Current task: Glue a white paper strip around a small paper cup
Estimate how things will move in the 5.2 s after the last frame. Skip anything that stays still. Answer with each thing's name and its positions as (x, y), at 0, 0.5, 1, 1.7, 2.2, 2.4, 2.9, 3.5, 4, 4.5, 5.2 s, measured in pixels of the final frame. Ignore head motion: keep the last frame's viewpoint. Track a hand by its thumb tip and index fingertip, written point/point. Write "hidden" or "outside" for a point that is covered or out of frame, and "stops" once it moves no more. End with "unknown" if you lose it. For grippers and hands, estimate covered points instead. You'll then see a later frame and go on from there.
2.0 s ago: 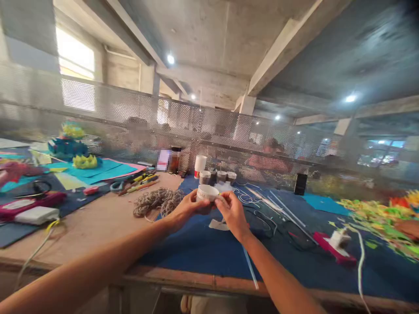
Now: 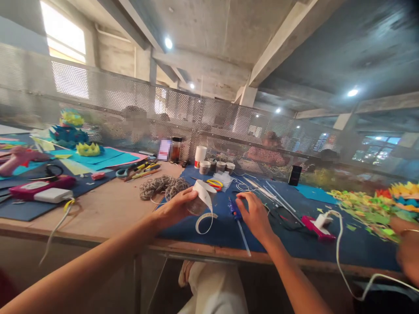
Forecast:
small twine-wrapped paper cup: (201, 199) (203, 201) (203, 202) (203, 204) (199, 199) (198, 197) (195, 199) (197, 199) (205, 182) (204, 183) (200, 178)
white printed paper strip: (209, 211) (215, 211) (213, 210) (209, 226) (209, 208) (197, 212) (174, 232) (178, 228) (186, 216) (188, 215) (195, 216)
blue hot glue gun: (234, 210) (234, 210) (234, 210) (234, 210) (234, 210) (234, 210) (234, 210) (235, 212) (233, 211) (237, 198) (209, 186)
left hand: (197, 193)/(208, 192) (205, 202)/(202, 193) (207, 210)/(203, 192) (202, 199)/(205, 196) (200, 196)/(198, 192) (199, 194)/(198, 190) (187, 189)/(201, 187) (190, 190)/(200, 191) (197, 171)/(209, 175) (198, 174)/(210, 179) (197, 174)/(207, 172)
right hand: (238, 200)/(237, 198) (216, 210)/(218, 204) (212, 203)/(214, 205) (211, 204)/(214, 207) (209, 209)/(212, 208) (195, 227)/(195, 216) (229, 212)/(224, 206) (249, 216)/(238, 207) (246, 215)/(236, 207) (238, 204)/(236, 205) (211, 195)/(213, 189)

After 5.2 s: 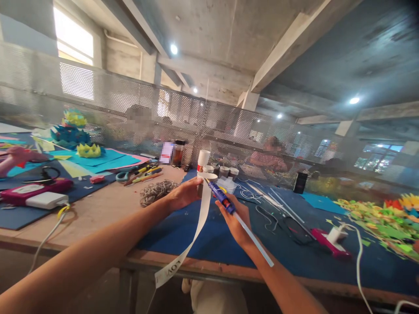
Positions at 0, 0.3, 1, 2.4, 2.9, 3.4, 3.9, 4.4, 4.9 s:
blue hot glue gun: (221, 197) (221, 199) (221, 200) (224, 198) (226, 199) (230, 198) (232, 196) (234, 195) (239, 191)
right hand: (218, 204)/(219, 197) (218, 205)/(220, 200) (219, 205)/(221, 203) (221, 204)/(224, 205) (222, 203)/(225, 205) (224, 202)/(227, 206) (225, 201)/(228, 205) (226, 200)/(230, 206) (227, 197)/(224, 197)

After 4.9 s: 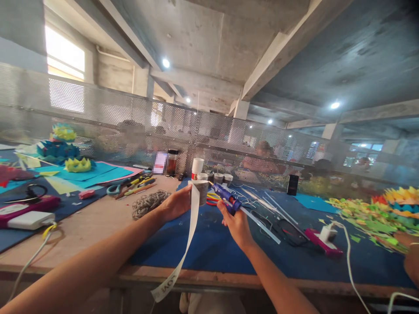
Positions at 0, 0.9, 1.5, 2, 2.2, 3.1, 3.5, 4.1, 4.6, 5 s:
blue hot glue gun: (226, 197) (223, 201) (220, 204) (216, 206) (215, 206) (222, 203) (223, 201) (226, 200) (231, 196) (219, 220)
right hand: (219, 203)/(217, 204) (217, 206)/(217, 207) (214, 208)/(216, 207) (212, 211)/(215, 212) (212, 211)/(215, 213) (218, 206)/(221, 209) (219, 205)/(221, 209) (219, 205)/(220, 206) (224, 204)/(224, 202) (228, 229)/(225, 214)

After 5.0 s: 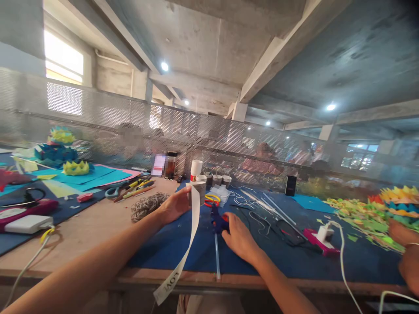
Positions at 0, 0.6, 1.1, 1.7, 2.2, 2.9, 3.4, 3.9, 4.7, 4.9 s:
white printed paper strip: (192, 235) (198, 235) (208, 246) (220, 235) (220, 232) (220, 231) (219, 231) (218, 227) (216, 225) (219, 229)
left hand: (193, 189)/(198, 191) (198, 192)/(199, 189) (198, 194)/(197, 188) (197, 194)/(202, 189) (197, 195)/(206, 190) stops
right hand: (227, 230)/(224, 215) (211, 221)/(215, 212) (205, 204)/(210, 196) (213, 192)/(212, 198) stops

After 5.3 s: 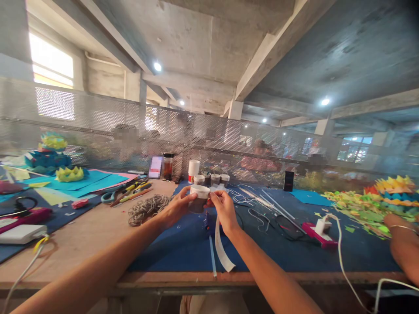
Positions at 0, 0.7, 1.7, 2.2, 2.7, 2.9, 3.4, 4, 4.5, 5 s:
white printed paper strip: (217, 229) (216, 229) (218, 220) (182, 242) (185, 231) (183, 231) (192, 231) stops
blue hot glue gun: (210, 222) (210, 222) (210, 222) (210, 222) (213, 226) (214, 224) (227, 202) (216, 212) (215, 213) (214, 216)
left hand: (196, 195)/(202, 190) (200, 202)/(205, 191) (195, 197)/(203, 192) (191, 197)/(197, 197) (187, 195)/(196, 195) (186, 194)/(197, 193) (191, 197)/(197, 196) (192, 200)/(201, 193) stops
right hand: (211, 192)/(213, 196) (209, 193)/(212, 196) (210, 197)/(210, 197) (209, 216)/(204, 215) (225, 232)/(218, 219) (224, 230)/(218, 218) (223, 211)/(220, 209) (211, 217)/(214, 220) (210, 219)/(214, 220) (210, 221)/(214, 221)

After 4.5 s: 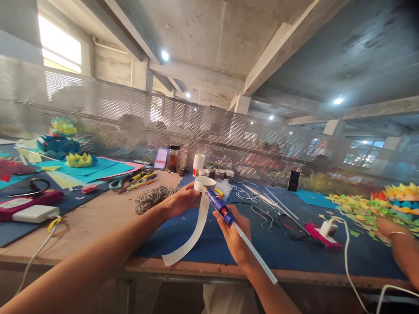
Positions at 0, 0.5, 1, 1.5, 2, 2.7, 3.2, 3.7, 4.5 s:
right hand: (217, 213)/(220, 214) (216, 215)/(220, 215) (218, 215)/(221, 217) (219, 216)/(224, 217) (221, 216)/(225, 218) (224, 215)/(228, 218) (223, 216)/(227, 216) (219, 217)/(220, 214) (223, 216)/(225, 218)

